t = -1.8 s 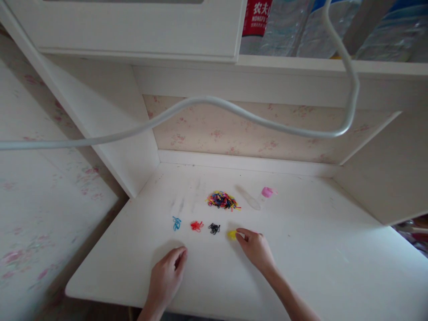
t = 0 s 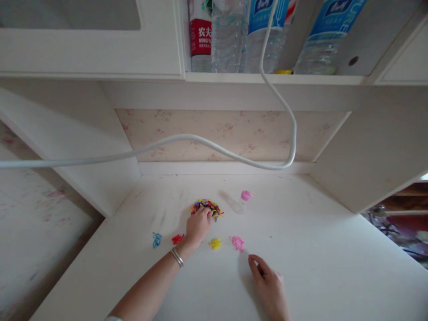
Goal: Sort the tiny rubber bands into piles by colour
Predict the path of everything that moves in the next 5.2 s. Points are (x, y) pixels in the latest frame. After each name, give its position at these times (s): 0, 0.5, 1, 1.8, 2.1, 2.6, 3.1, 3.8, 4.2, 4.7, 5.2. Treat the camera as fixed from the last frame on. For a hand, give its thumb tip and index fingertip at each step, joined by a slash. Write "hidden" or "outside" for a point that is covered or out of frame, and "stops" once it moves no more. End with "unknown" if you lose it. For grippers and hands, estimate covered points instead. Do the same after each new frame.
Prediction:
yellow rubber band: (211, 213) (215, 243) hidden hidden hidden hidden hidden hidden hidden hidden hidden
black rubber band: hidden hidden hidden (215, 221) (215, 217) (213, 220) (199, 237) hidden hidden hidden hidden
left hand: (210, 212)/(211, 215) (212, 243)/(215, 246) (211, 249)/(215, 252) (176, 267)/(181, 265) (177, 267)/(181, 265) (178, 266)/(183, 265) (180, 267)/(184, 267) (199, 223)/(200, 225) (205, 216)/(206, 215) (205, 215)/(206, 216) (205, 216)/(206, 219)
right hand: (251, 260)/(248, 260) (249, 261)/(247, 261) (249, 261)/(247, 261) (216, 223)/(216, 222) (216, 220)/(216, 223) (216, 223)/(215, 227) (203, 236)/(202, 245) (241, 260)/(237, 261) stops

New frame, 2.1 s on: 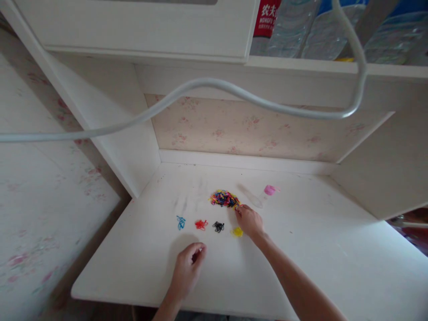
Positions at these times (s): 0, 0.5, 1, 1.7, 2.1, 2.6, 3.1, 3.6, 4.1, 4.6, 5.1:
black rubber band: (236, 208) (236, 210) (224, 224) hidden hidden hidden hidden hidden hidden hidden hidden
black rubber band: hidden hidden hidden hidden hidden hidden (228, 204) (229, 201) (228, 204) (231, 210) (222, 223)
left hand: (206, 248)/(208, 248) (207, 248)/(210, 248) (208, 249)/(211, 250) (224, 211)/(224, 214) (227, 205)/(226, 205) (227, 205)/(226, 206) (227, 206)/(227, 208) (230, 203)/(232, 205) (228, 205)/(229, 208) (230, 211)/(229, 213) (221, 221)/(221, 222)
right hand: (238, 211)/(236, 213) (240, 213)/(237, 217) (229, 223)/(227, 232) (265, 250)/(259, 250) stops

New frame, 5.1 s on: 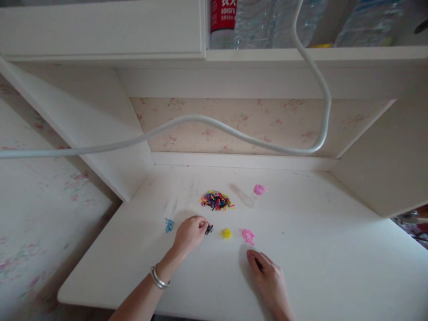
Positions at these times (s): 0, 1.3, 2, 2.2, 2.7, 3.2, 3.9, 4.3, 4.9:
red rubber band: (233, 206) (233, 206) (236, 206) (238, 209) (190, 224) hidden hidden hidden hidden
left hand: (207, 223)/(207, 225) (165, 252)/(167, 249) (168, 252)/(171, 249) (168, 254)/(171, 250) (167, 253)/(172, 251) (169, 254)/(173, 251) (210, 223)/(208, 223) (222, 208)/(217, 209) (219, 209)/(215, 206)
right hand: (250, 254)/(245, 254) (243, 224)/(241, 224) (239, 208)/(239, 210) (241, 210)/(240, 213) (194, 226)/(195, 233) (208, 231)/(208, 238) (252, 257)/(248, 255) stops

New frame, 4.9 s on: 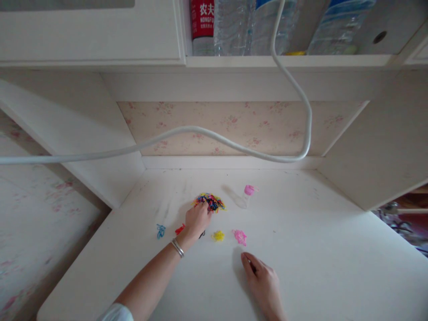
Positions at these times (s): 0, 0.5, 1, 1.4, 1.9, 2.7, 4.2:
red rubber band: (209, 208) (209, 208) (198, 209) (178, 229) hidden hidden hidden
left hand: (211, 212)/(208, 208) (210, 210)/(208, 211) (197, 212)/(197, 215) (178, 228)/(178, 233) (171, 233)/(173, 236) (160, 252)/(164, 248) (167, 247)/(171, 245)
right hand: (245, 256)/(240, 257) (245, 256)/(240, 257) (245, 257)/(240, 257) (243, 260)/(239, 259) (245, 260)/(241, 259) (209, 215)/(211, 218) (214, 250)/(212, 252)

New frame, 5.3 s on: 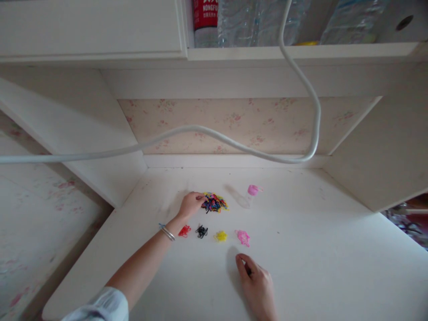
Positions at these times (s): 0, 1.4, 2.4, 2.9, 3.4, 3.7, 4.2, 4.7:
red rubber band: hidden hidden (221, 207) (230, 210) (231, 207) (232, 212) (233, 209) (185, 229)
left hand: (204, 197)/(205, 197) (166, 257)/(171, 251) (168, 254)/(173, 249) stops
right hand: (240, 258)/(235, 259) (229, 243)/(226, 245) (222, 210)/(222, 212) (233, 210)/(232, 212) (234, 208)/(233, 210) (234, 213)/(233, 216) (235, 210)/(234, 210) (189, 233)/(185, 231)

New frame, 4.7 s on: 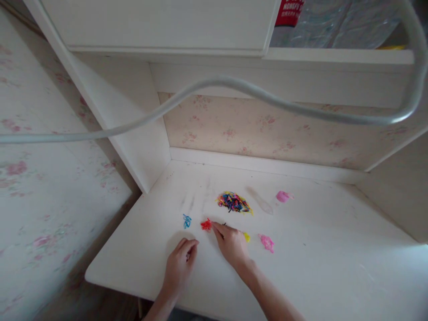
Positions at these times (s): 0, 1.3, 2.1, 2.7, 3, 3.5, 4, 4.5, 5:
red rubber band: hidden hidden (238, 197) (235, 197) (232, 197) (205, 221) (207, 223) hidden hidden
left hand: (195, 246)/(201, 242) (229, 229)/(231, 228) (239, 202)/(241, 201) (237, 197)/(236, 198) (232, 198)/(230, 199) (204, 220)/(203, 219) (205, 226)/(204, 224) (190, 246)/(192, 246) (188, 243)/(190, 243)
right hand: (216, 227)/(211, 226) (286, 266)/(280, 263) (285, 264)/(278, 262) (287, 264)/(279, 261) (287, 264)/(279, 262) (285, 266)/(279, 264) (284, 265)/(279, 264) (274, 254)/(269, 255) (249, 204)/(247, 205)

